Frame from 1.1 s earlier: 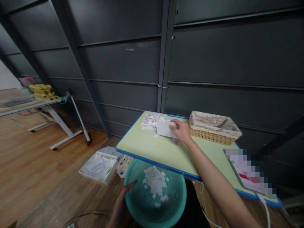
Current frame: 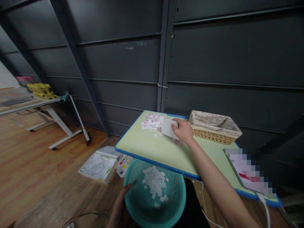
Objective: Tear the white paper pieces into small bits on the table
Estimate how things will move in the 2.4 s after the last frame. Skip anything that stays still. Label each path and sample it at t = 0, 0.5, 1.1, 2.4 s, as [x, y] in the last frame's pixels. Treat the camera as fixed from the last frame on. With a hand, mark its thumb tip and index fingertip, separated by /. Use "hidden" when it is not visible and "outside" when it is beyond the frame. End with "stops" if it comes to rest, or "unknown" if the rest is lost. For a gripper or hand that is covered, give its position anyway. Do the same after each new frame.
white plastic scraper card: [169, 129] [170, 140] [166, 127] [166, 129]
right hand: [173, 125]/[172, 121] [171, 132]/[169, 131] [172, 123]/[171, 120] [172, 126]/[171, 126]

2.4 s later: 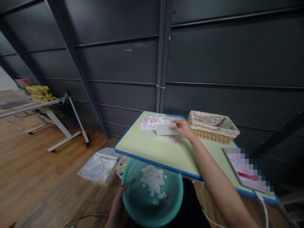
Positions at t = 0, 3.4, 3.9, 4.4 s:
white plastic scraper card: [165, 130] [160, 125] [157, 129] [160, 133]
right hand: [172, 126]/[170, 126] [165, 123]/[164, 120] [163, 125]/[160, 122] [163, 127]/[160, 125]

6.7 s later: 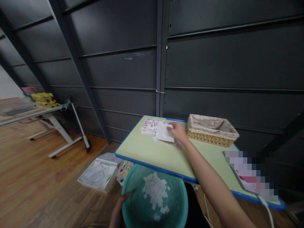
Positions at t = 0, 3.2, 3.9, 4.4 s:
white plastic scraper card: [164, 132] [166, 138] [172, 143] [171, 143]
right hand: [169, 127]/[167, 125] [171, 132]/[169, 130] [177, 137]/[173, 135] [175, 137]/[172, 135]

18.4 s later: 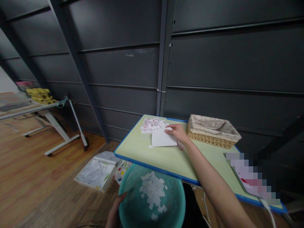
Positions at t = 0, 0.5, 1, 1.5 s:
white plastic scraper card: [163, 137] [163, 138] [161, 146] [161, 144]
left hand: [130, 191]/[131, 193] [130, 192]/[129, 188] [129, 191]/[133, 187] [128, 190]/[130, 189]
right hand: [166, 131]/[165, 129] [165, 132]/[164, 131] [162, 138]/[160, 136] [163, 137]/[161, 134]

